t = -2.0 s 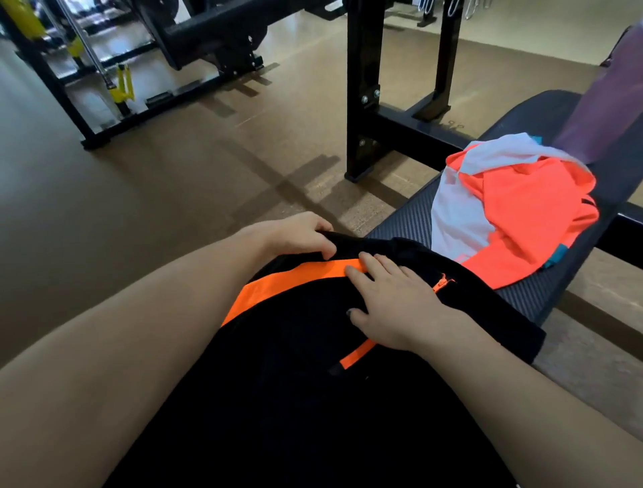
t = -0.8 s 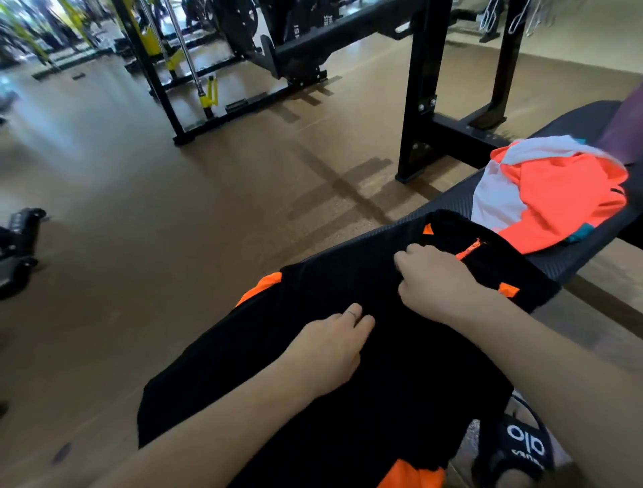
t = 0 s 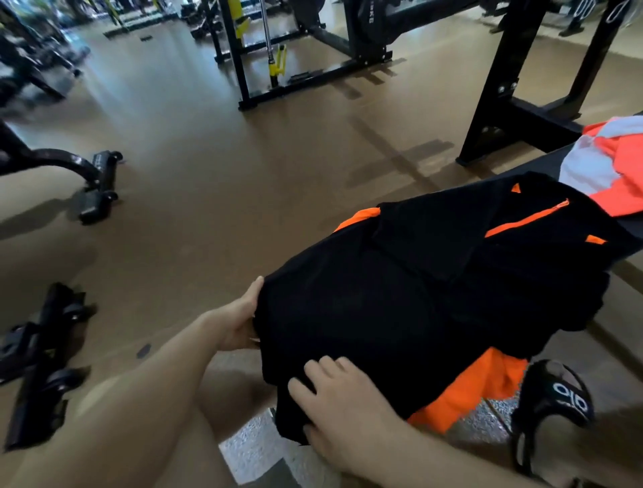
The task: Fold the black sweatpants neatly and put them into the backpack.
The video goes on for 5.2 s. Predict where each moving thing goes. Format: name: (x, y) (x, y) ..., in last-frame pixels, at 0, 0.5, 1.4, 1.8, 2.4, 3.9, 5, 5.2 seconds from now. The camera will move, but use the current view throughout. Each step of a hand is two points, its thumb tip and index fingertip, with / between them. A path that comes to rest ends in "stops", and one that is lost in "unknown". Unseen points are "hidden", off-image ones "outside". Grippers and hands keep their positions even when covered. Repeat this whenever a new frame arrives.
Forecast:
black garment with orange trim: (427, 297) (411, 298) (397, 297) (412, 303) (479, 268) (500, 252) (530, 249) (531, 255)
left hand: (265, 276)/(282, 312) (264, 285)/(250, 291) (232, 237)/(226, 238) (266, 232)/(271, 224) (423, 137)/(427, 140) (475, 148)/(484, 138) (495, 320)/(488, 290) (504, 327)/(501, 311)
right hand: (311, 441)/(303, 397) (297, 436)/(289, 404) (264, 357)/(263, 340) (378, 362)/(378, 342) (558, 274)/(560, 264) (640, 231)/(642, 232) outside outside

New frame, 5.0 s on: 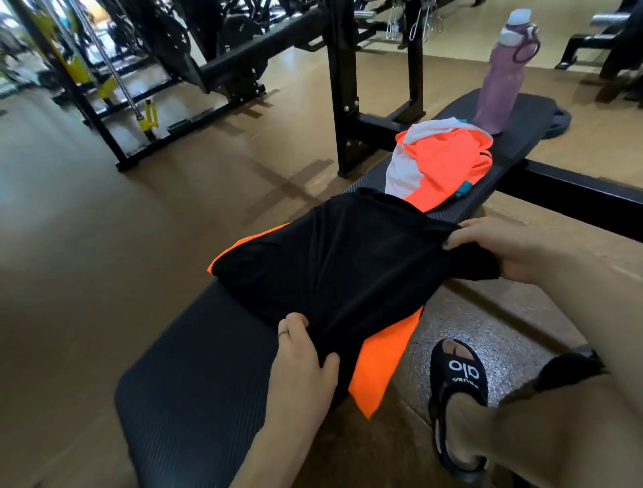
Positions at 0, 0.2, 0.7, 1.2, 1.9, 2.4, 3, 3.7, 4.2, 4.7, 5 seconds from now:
black garment with orange trim: (347, 272) (345, 279) (339, 282) (341, 283) (333, 288) (340, 288) (337, 293) (324, 291) (322, 286) (320, 291) (325, 293)
left hand: (332, 351)/(314, 326) (334, 359)/(321, 348) (330, 371)/(320, 354) (357, 394)/(360, 400) (357, 403)/(353, 416) (370, 428)/(371, 414) (277, 297)/(238, 277) (239, 296)/(218, 275) (258, 304)/(239, 280) (261, 310)/(243, 285) (258, 307)/(249, 292)
right hand: (444, 252)/(438, 242) (441, 245)/(446, 234) (449, 225)/(445, 209) (451, 240)/(451, 227) (430, 265)/(436, 255) (471, 265)/(470, 247) (436, 236)/(434, 216) (376, 216)/(374, 212) (351, 216)/(359, 206) (349, 223)/(352, 225) (376, 204)/(379, 209)

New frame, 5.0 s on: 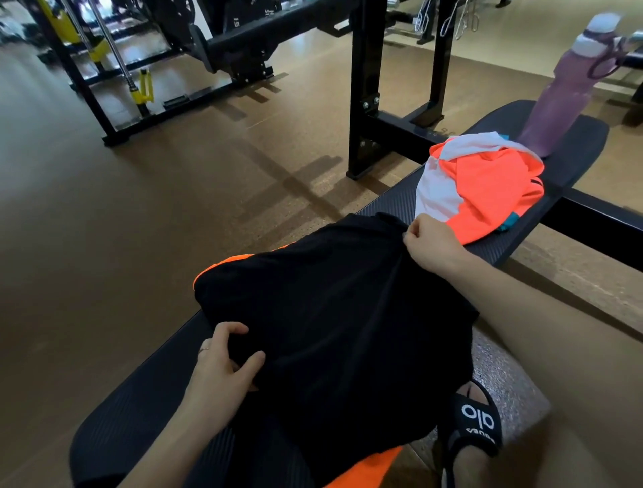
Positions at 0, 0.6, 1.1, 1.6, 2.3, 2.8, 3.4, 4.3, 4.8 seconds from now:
black garment with orange trim: (342, 337) (344, 343) (358, 343) (361, 348) (360, 362) (348, 353) (362, 385) (340, 370) (339, 374)
left hand: (260, 350)/(250, 330) (295, 382)/(277, 359) outside/(324, 462) outside outside outside/(375, 442) outside/(387, 483) (286, 401)/(281, 403) (222, 347)/(231, 349)
right hand: (408, 231)/(410, 237) (418, 293)/(438, 290) (462, 304)/(476, 310) (487, 340)/(495, 348) (489, 327)/(499, 315) (455, 320)/(462, 299) (489, 333)/(478, 328) (396, 299)/(416, 275) (379, 247)/(381, 248)

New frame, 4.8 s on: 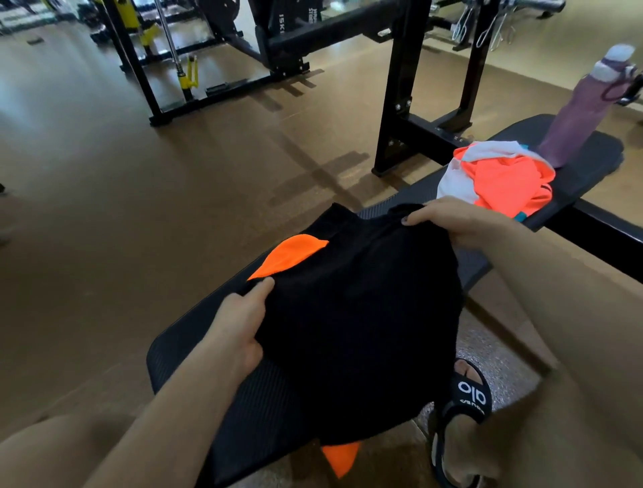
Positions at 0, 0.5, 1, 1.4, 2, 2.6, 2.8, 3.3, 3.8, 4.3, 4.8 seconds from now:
black garment with orange trim: (362, 317) (267, 217) (299, 329) (302, 324) (298, 322) (298, 317) (295, 318) (298, 318) (298, 313) stops
left hand: (276, 283)/(280, 289) (203, 239)/(204, 234) (231, 364)/(224, 364) (225, 338)/(210, 334) (220, 322)/(221, 316) (211, 303)/(205, 286) (211, 298)/(205, 276) (284, 294)/(269, 265) (274, 302)/(274, 292) (280, 274)/(278, 276) (273, 275)/(258, 280)
right hand: (403, 224)/(404, 225) (381, 195)/(376, 182) (376, 291)/(392, 280) (383, 293)/(384, 279) (359, 270)/(338, 245) (354, 254)/(349, 238) (329, 242)/(328, 218) (342, 255)/(330, 249) (370, 281)/(354, 275) (356, 237)/(359, 237) (343, 255)/(352, 247)

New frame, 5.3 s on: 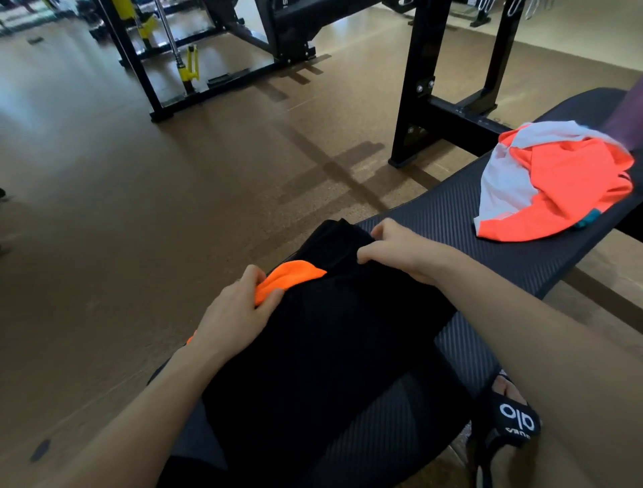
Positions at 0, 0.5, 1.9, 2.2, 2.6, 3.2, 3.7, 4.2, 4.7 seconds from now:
black garment with orange trim: (316, 342) (312, 336) (364, 330) (401, 322) (387, 315) (365, 304) (370, 326) (474, 394) hidden
left hand: (279, 286)/(267, 287) (250, 280)/(249, 288) (379, 257)/(346, 252) (414, 241)/(408, 244) (348, 283)/(314, 252) (324, 278)/(304, 272) (362, 316)/(317, 311) (463, 357)/(445, 322) unknown
right hand: (359, 259)/(369, 242) (350, 238)/(349, 214) (444, 286)/(399, 277) (428, 313)/(426, 247) (444, 292)/(425, 259) (417, 281)/(413, 251) (410, 317)/(422, 304) (558, 420)/(572, 440) unknown

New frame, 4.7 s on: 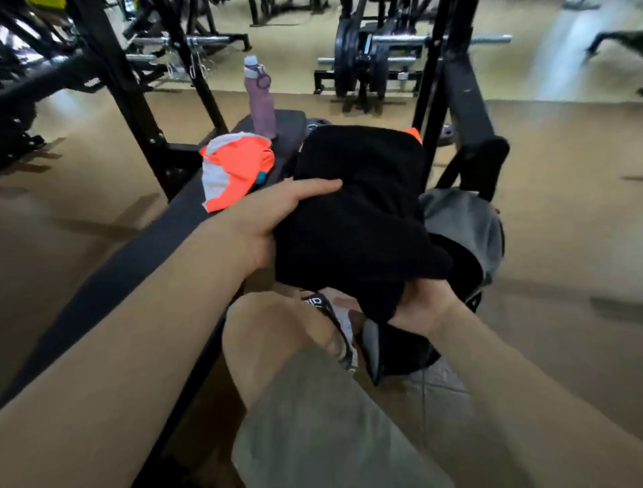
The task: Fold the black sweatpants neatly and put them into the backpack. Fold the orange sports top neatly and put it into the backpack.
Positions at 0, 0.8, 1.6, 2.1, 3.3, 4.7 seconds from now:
black garment with orange trim: (360, 213) (421, 335) (412, 304) (425, 289) hidden hidden
orange, white and teal sports top: (235, 167) (235, 167) (235, 167) (235, 167) (225, 180) (123, 295)
left hand: (342, 195)/(349, 200) (405, 334)/(385, 299) (397, 303)/(398, 281) (376, 294)/(375, 281) (184, 258)/(176, 223) (34, 336)/(50, 342)
right hand: (404, 231)/(363, 245) (429, 345)/(435, 325) (420, 301)/(428, 294) (401, 309)/(405, 300) (188, 241)/(188, 246) (179, 260)/(178, 229)

